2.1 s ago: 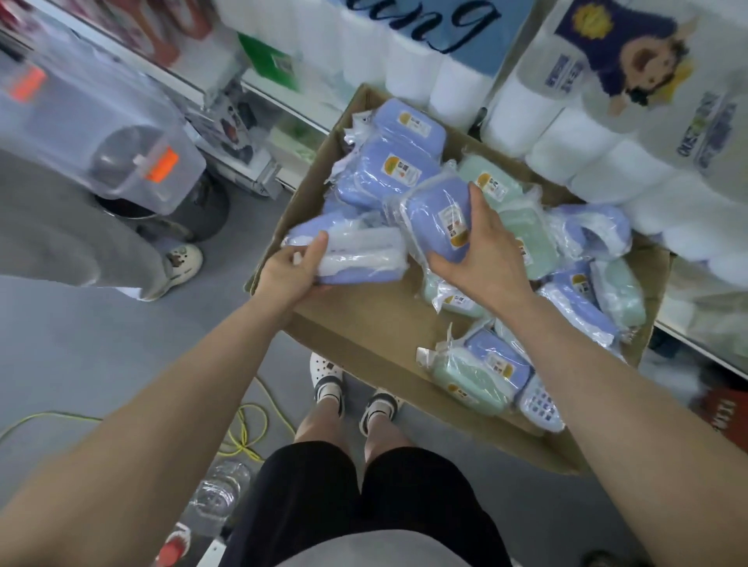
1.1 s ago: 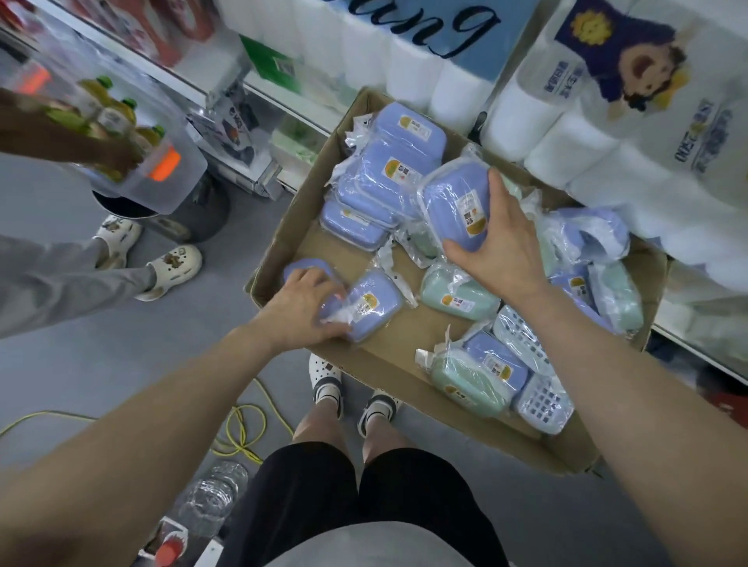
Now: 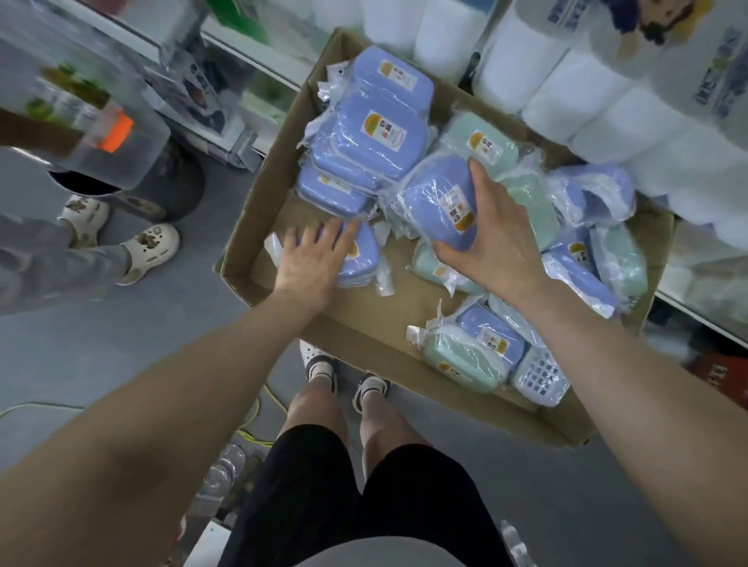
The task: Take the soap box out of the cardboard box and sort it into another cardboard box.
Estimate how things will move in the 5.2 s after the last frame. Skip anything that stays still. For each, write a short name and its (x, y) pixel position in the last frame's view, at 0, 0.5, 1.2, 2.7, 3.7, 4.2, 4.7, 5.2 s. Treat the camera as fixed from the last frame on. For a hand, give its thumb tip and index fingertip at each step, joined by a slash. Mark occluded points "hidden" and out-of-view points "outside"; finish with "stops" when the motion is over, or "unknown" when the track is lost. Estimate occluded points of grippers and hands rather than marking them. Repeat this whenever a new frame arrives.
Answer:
blue soap box: (360, 275) (312, 256) (312, 256) hidden hidden hidden hidden hidden
blue soap box: (348, 248) (306, 227) (293, 233) stops
blue soap box: (439, 201) (378, 198) (317, 191) stops
blue soap box: hidden hidden hidden (554, 206) (456, 205) (350, 305) (383, 281) (337, 295)
blue soap box: (581, 284) (581, 284) (581, 284) (569, 277) (555, 275) (531, 232) (440, 189) (434, 175)
left hand: (325, 272)/(352, 212) (296, 261)/(278, 179) (301, 250)/(318, 182) (577, 222)/(560, 174) (481, 252)/(450, 197) (299, 334)/(353, 290) (332, 311)/(377, 261) (290, 344)/(321, 283)
right hand: (436, 240)/(477, 159) (381, 240)/(408, 156) (394, 151)/(424, 111) (565, 297)/(579, 275) (541, 291)/(558, 266) (504, 239)/(548, 206) (421, 214)/(457, 161) (417, 201)/(445, 143)

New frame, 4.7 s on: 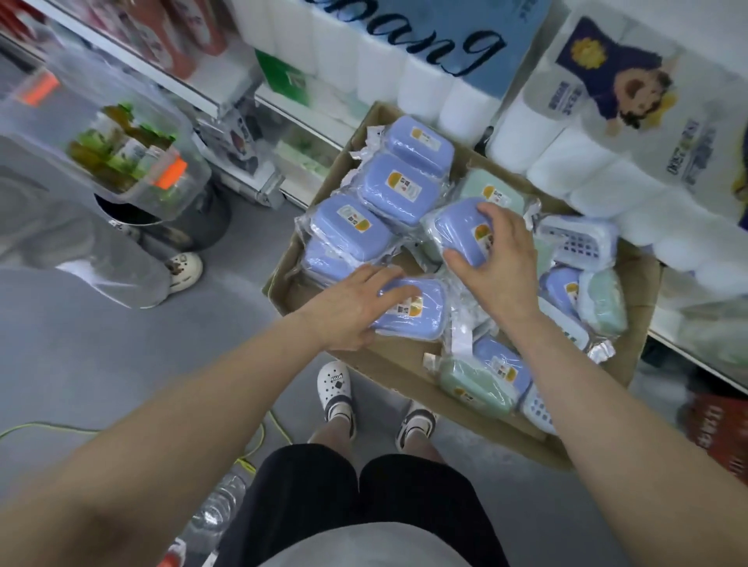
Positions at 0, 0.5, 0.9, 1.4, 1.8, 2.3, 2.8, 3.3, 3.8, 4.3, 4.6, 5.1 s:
blue soap box: (409, 309) (367, 320) (337, 297) (334, 303) (345, 310) (324, 294) stops
blue soap box: (465, 231) (461, 221) (430, 227) (346, 212) (369, 225) stops
blue soap box: (503, 366) (503, 366) (503, 366) (503, 366) (503, 366) (503, 366) (502, 367) (519, 346) (485, 235) (394, 175) (396, 177) (414, 170)
blue soap box: (563, 288) (563, 288) (563, 288) (563, 288) (563, 288) (563, 288) (558, 281) (555, 286) (575, 248) (408, 128) (423, 133) (436, 133)
blue soap box: (577, 242) (577, 242) (577, 242) (577, 242) (577, 242) (577, 242) (577, 242) (577, 242) (577, 242) (577, 242) (577, 242) (554, 224)
left hand: (365, 332)/(408, 289) (329, 359)/(360, 306) (300, 319)/(335, 286) (310, 327)/(324, 302) (359, 308)/(371, 297) (514, 328)/(523, 320) (510, 374)/(486, 336) (523, 357)/(507, 317) (489, 246)/(455, 199) (389, 177)/(371, 160) (383, 201)/(389, 154) (442, 191)/(461, 164)
right hand: (450, 251)/(479, 210) (447, 241)/(469, 196) (420, 250)/(435, 203) (342, 233)/(350, 182) (460, 247)/(480, 208) (597, 325)/(606, 300) (554, 291)/(576, 272) (545, 292)/(565, 260) (565, 258)/(600, 212) (411, 146)/(411, 99) (436, 149)/(437, 120) (580, 222)/(590, 200)

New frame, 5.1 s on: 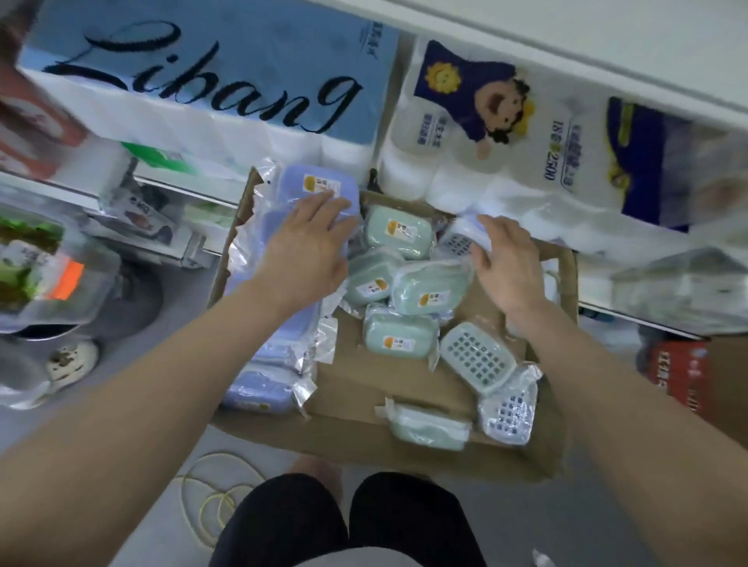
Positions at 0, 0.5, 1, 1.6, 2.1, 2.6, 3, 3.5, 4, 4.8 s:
blue soap box: (467, 236) (465, 269) (487, 278) (493, 274) (494, 263) (389, 289) (324, 306) (288, 285) (280, 294) (280, 294)
blue soap box: (449, 308) (449, 308) (446, 299) (464, 288) (449, 316) (263, 391) (259, 394) (246, 386) stops
green soap box: (373, 278) (373, 278) (373, 278) (373, 278) hidden hidden hidden hidden hidden (410, 306)
green soap box: (430, 288) (441, 319) (444, 339) stops
left hand: (333, 259)/(345, 225) (435, 314)/(430, 287) (448, 312)/(447, 290) (464, 313)/(458, 264) (453, 354)/(442, 273) (240, 445)/(267, 377) (257, 413)/(270, 373) (221, 361)/(219, 311) (407, 321)/(419, 270) (398, 336)/(395, 302)
right hand: (480, 244)/(485, 220) (480, 280)/(493, 282) (511, 314)/(513, 276) (511, 311)/(522, 277) (495, 320)/(524, 268) (384, 357)/(407, 295) (334, 369)/(331, 304) (301, 334)/(294, 270) (494, 341)/(505, 312) (419, 275)/(418, 222)

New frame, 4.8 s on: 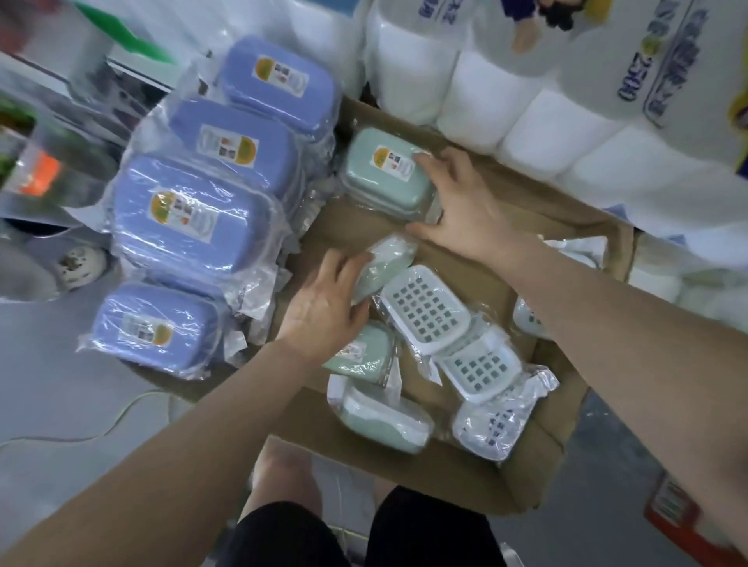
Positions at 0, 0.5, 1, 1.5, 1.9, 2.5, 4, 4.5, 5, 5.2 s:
green soap box: (389, 170) (401, 176) (525, 250) (577, 300) (577, 300) (500, 285) (518, 273) stops
green soap box: (381, 267) (361, 279) (373, 272) (525, 240) (517, 232) (499, 228) (543, 255) stops
green soap box: (425, 309) (425, 309) (425, 309) (425, 309) (425, 309) (425, 309) (444, 327) (415, 328) (380, 302) (390, 299)
green soap box: (479, 361) (479, 361) (479, 361) (479, 361) (479, 361) (479, 361) (479, 361) (491, 371) (497, 345) (492, 341)
green soap box: (555, 286) (555, 286) (547, 288) (538, 289) (523, 296) (587, 248) (607, 234) stops
left hand: (363, 301)/(365, 258) (322, 307)/(341, 266) (363, 302)/(359, 252) (490, 238)/(503, 185) (508, 232)/(504, 183) (438, 258)/(440, 185) (454, 314)/(456, 274) (408, 345)/(431, 301) (335, 282)/(326, 257) (337, 282)/(333, 255)
right hand: (407, 229)/(420, 156) (423, 228)/(423, 156) (510, 290)/(555, 213) (532, 300)/(592, 247) (516, 295)/(550, 285) (549, 280)/(649, 223) (564, 323)/(585, 289) (505, 369)/(525, 330) (517, 373)/(514, 330) (525, 368)/(509, 309)

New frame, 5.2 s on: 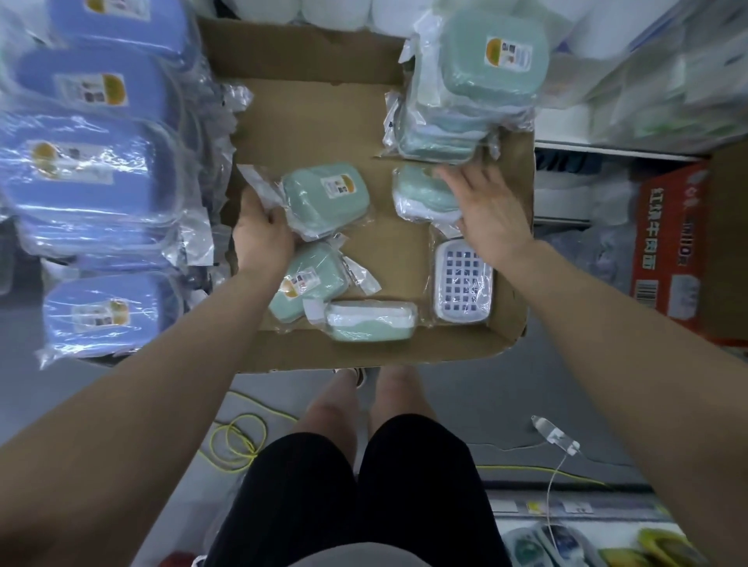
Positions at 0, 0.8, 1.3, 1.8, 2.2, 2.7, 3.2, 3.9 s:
blue soap box with white slotted base: (463, 281) (439, 271) (353, 202) (315, 165) (278, 127) (287, 134) stops
green soap box: (325, 199) (328, 199) (328, 199) (328, 199) (333, 203) (422, 176) (433, 188) hidden
green soap box: (307, 282) (320, 272) (300, 283) (300, 283) (300, 283) (307, 275) (302, 263) (443, 195)
green soap box: (369, 320) (369, 320) (369, 320) (369, 320) (369, 320) (369, 320) (368, 322) (457, 251)
left hand: (273, 210)/(260, 188) (314, 273)/(292, 231) (364, 230)/(354, 191) (300, 152)/(280, 138) (266, 135)/(241, 126) (326, 306)/(303, 247) (310, 289)/(274, 234) (433, 245)/(432, 167)
right hand: (476, 225)/(441, 174) (420, 290)/(454, 226) (350, 185)/(377, 143) (344, 175)/(337, 139) (352, 238)/(356, 177) (438, 213)/(444, 158) (371, 350)/(371, 312) (534, 210)/(521, 184)

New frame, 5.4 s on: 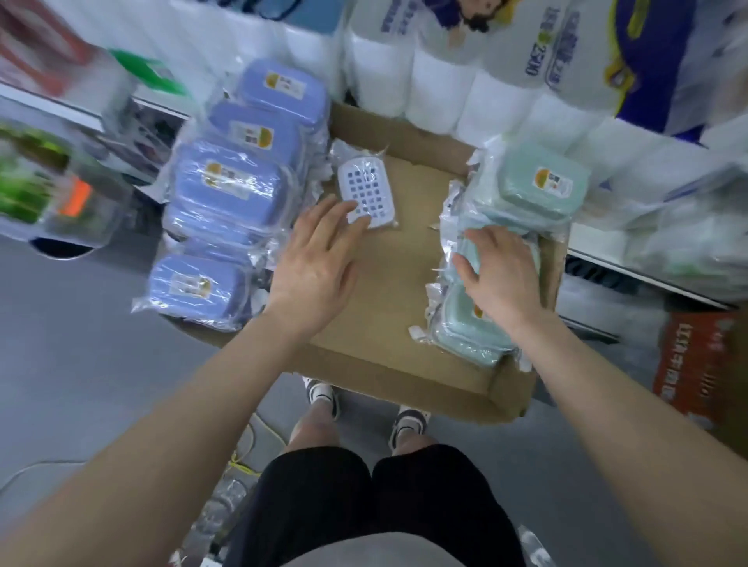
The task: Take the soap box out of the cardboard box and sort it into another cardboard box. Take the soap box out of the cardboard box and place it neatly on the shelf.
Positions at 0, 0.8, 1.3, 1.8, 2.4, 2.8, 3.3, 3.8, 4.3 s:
blue soap box: (228, 184) (228, 184) (230, 186) (233, 191) (153, 132) outside outside outside outside
blue soap box with white slotted base: (367, 191) (367, 203) (334, 260) (348, 274) (341, 148) outside outside outside outside
left hand: (348, 256)/(357, 215) (258, 190)/(247, 144) (261, 194)/(248, 146) (243, 230)/(242, 143) (186, 200)/(122, 70) outside outside outside outside
right hand: (463, 257)/(473, 240) (367, 223)/(388, 207) (365, 285)/(332, 242) (376, 289)/(350, 249) (323, 188)/(372, 75) unknown

